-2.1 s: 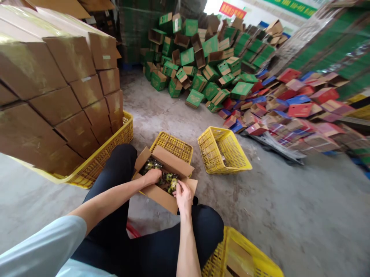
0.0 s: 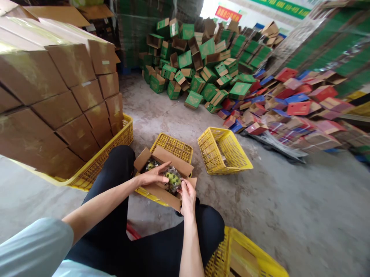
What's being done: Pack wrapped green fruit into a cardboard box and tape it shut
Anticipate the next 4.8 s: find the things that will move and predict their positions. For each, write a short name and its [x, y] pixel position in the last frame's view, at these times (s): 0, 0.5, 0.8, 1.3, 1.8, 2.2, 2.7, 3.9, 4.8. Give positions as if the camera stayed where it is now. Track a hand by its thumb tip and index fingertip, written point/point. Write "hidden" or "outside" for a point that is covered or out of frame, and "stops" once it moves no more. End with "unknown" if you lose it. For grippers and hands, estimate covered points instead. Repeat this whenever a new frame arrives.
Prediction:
left hand: [169, 179]/[172, 164] [169, 179]/[169, 172] [168, 179]/[170, 170] [168, 175]/[168, 170] [167, 171]/[167, 170] [167, 169]/[165, 172] [169, 179]/[172, 171] [169, 181]/[172, 168] [169, 178]/[168, 180]

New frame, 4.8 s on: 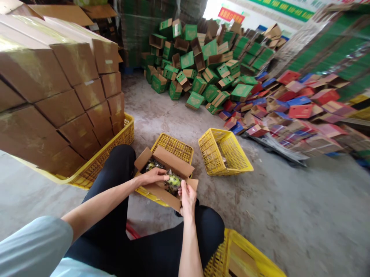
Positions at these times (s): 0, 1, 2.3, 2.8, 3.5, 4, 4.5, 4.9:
plastic-wrapped green fruit: [151, 166] [151, 166] [151, 166] [157, 167] [152, 166] [152, 164] [161, 168] [156, 167]
left hand: [170, 178]/[169, 181] [169, 173]/[167, 179] [168, 174]/[167, 176] [162, 159]/[164, 162] [159, 175]/[163, 169] [158, 174]/[158, 174] [163, 167]/[161, 167] [167, 168]/[163, 168]
right hand: [184, 180]/[179, 186] [181, 180]/[177, 178] [178, 183]/[182, 173] [181, 182]/[181, 177] [179, 185]/[179, 182] [178, 188]/[179, 182] [175, 185]/[173, 180] [183, 183]/[183, 179]

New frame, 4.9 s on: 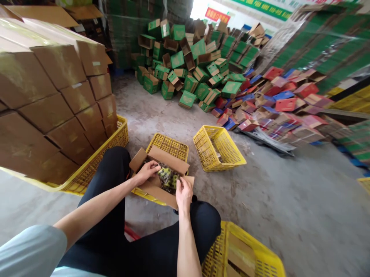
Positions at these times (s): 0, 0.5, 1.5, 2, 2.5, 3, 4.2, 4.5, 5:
left hand: [162, 167]/[159, 167] [165, 170]/[165, 174] [165, 171]/[167, 167] [165, 176]/[163, 174] [165, 178]/[167, 163] [163, 180]/[163, 173] [168, 183]/[171, 174] [167, 177]/[168, 170] [166, 178]/[168, 172]
right hand: [179, 180]/[179, 176] [173, 179]/[173, 178] [179, 178]/[178, 175] [175, 178]/[174, 177] [180, 178]/[178, 178] [173, 182]/[174, 178] [175, 179]/[173, 183] [176, 179]/[174, 178] [175, 180]/[173, 179]

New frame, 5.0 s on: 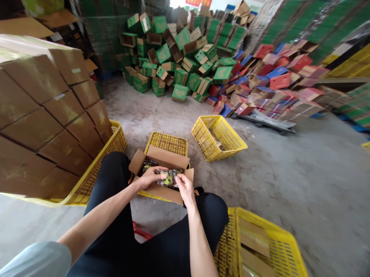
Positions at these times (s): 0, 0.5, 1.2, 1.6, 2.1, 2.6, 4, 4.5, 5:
left hand: [167, 176]/[168, 170] [166, 169]/[169, 168] [163, 168]/[166, 160] [165, 172]/[166, 167] [166, 172]/[167, 166] [166, 173]/[169, 172] [166, 173]/[167, 173] [167, 176]/[170, 174] [166, 172]/[165, 177]
right hand: [176, 176]/[174, 176] [178, 174]/[177, 175] [176, 176]/[176, 169] [176, 176]/[176, 169] [176, 175]/[174, 174] [176, 175]/[173, 175] [174, 176]/[170, 176] [176, 174]/[175, 183] [177, 174]/[176, 173]

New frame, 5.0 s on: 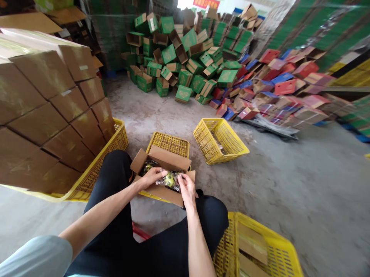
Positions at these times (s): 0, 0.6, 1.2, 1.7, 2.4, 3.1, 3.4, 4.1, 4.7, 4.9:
left hand: [167, 173]/[167, 177] [166, 171]/[166, 169] [167, 181]/[172, 167] [168, 175]/[170, 171] [168, 171]/[164, 178] [166, 170]/[162, 176] [166, 173]/[168, 172] [166, 173]/[167, 168] [168, 173]/[171, 170] [167, 172]/[170, 170]

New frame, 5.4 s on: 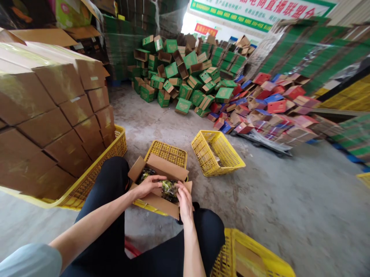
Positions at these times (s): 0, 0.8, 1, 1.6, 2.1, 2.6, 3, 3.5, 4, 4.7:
left hand: [164, 185]/[166, 178] [165, 185]/[166, 184] [165, 186]/[165, 186] [164, 185]/[166, 181] [164, 192]/[168, 178] [152, 177]/[157, 170] [144, 179]/[149, 175] [150, 187]/[157, 181] [152, 188]/[151, 187] [156, 182]/[158, 181]
right hand: [178, 187]/[175, 184] [172, 190]/[176, 179] [170, 190]/[172, 182] [169, 193]/[172, 181] [172, 189]/[172, 184] [178, 188]/[177, 185] [179, 193]/[179, 182] [176, 190]/[176, 183] [170, 192]/[167, 190] [173, 189]/[171, 187]

